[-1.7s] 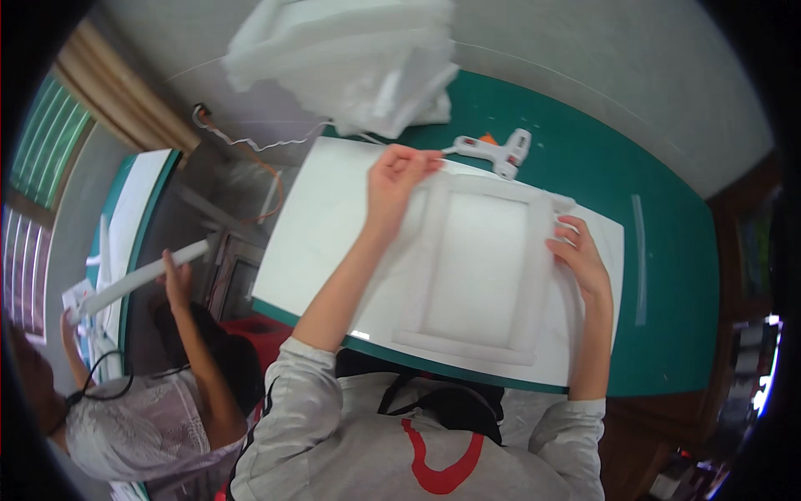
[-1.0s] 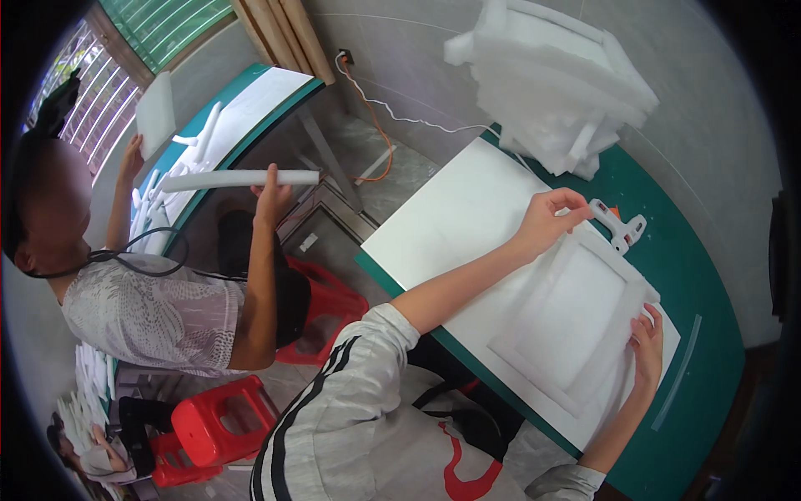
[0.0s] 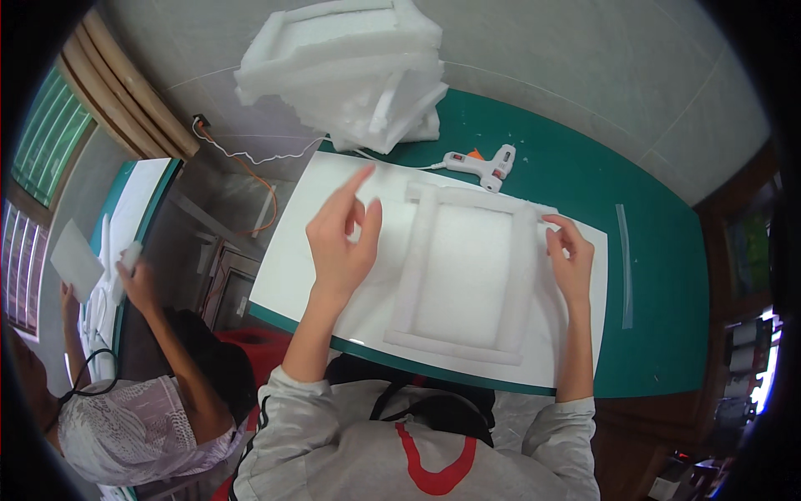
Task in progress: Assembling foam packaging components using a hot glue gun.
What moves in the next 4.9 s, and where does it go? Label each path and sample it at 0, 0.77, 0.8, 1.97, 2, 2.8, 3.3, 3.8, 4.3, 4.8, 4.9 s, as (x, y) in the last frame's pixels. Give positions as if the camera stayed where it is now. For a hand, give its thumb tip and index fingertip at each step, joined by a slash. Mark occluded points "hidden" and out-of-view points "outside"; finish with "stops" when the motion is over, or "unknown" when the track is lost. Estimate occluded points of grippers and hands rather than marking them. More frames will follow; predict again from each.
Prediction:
white foam tray with raised edges: (463, 269) (463, 269) (463, 269) (468, 277) (467, 277) (468, 283) (463, 299) (461, 301) (459, 299) (459, 292) (460, 292)
left hand: (361, 205)/(355, 167) (418, 386)/(422, 356) (418, 389)/(422, 360) (412, 198)/(401, 170) (410, 198)/(400, 171) (431, 220)/(407, 175) (442, 234)/(447, 217) (453, 245)/(459, 225) (431, 224)/(436, 202) (273, 134)/(287, 132) (292, 120)/(301, 127)
right hand: (550, 233)/(547, 218) (524, 247)/(516, 237) (525, 247)/(516, 238) (573, 241)/(581, 221) (575, 242)/(581, 223) (552, 252)/(575, 227) (550, 249)/(560, 232) (508, 275)/(507, 266) (507, 271)/(506, 262) stops

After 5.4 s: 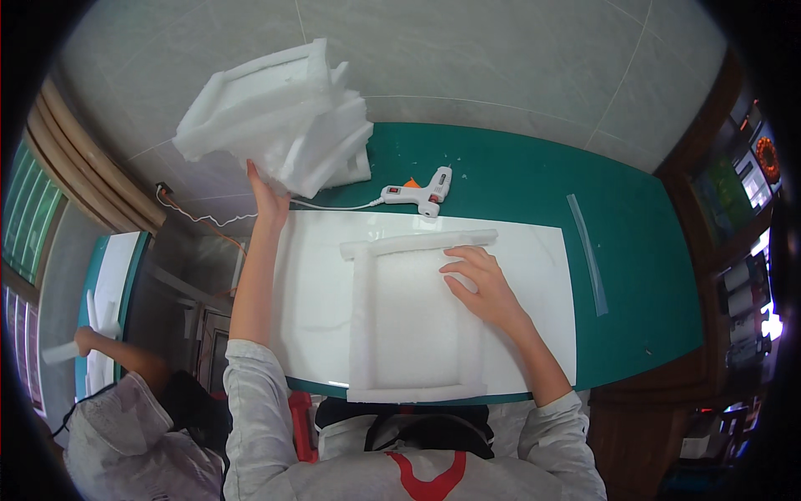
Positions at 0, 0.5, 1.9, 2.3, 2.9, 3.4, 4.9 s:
stack of white foam trays: (297, 117) (317, 105) (340, 86) (341, 90) (347, 88) stops
right hand: (452, 283)/(448, 276) (450, 283)/(448, 276) (447, 284)/(446, 276) (447, 284)/(445, 277) (447, 284)/(445, 277) (480, 246)/(479, 241) (537, 317)/(533, 314)

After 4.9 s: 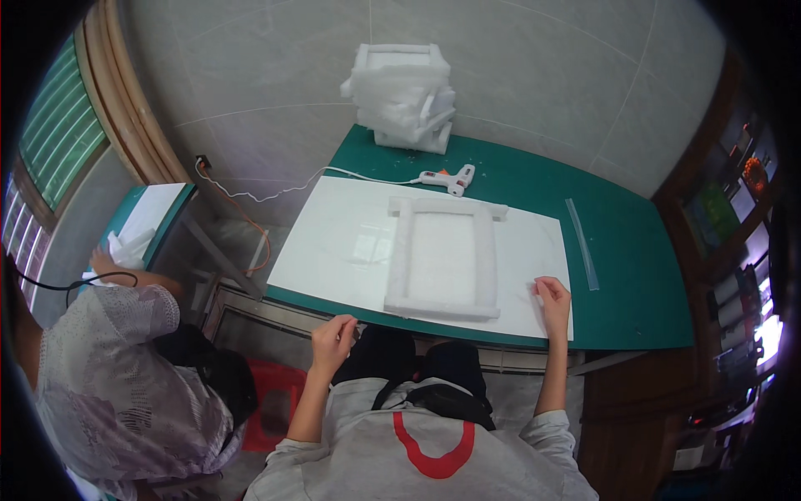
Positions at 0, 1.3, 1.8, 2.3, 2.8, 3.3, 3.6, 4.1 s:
left hand: (353, 321)/(352, 320) (416, 215)/(415, 206) (403, 213)/(394, 186) (386, 366)/(366, 317) (407, 421)/(418, 393) (410, 423)/(427, 396) (413, 423)/(431, 398) (426, 412)/(446, 390)
right hand: (539, 284)/(536, 282) (484, 223)/(487, 211) (537, 249)/(540, 227) (508, 384)/(502, 373) (445, 416)/(443, 383) (444, 415)/(444, 385) (446, 418)/(450, 388) (451, 419)/(459, 391)

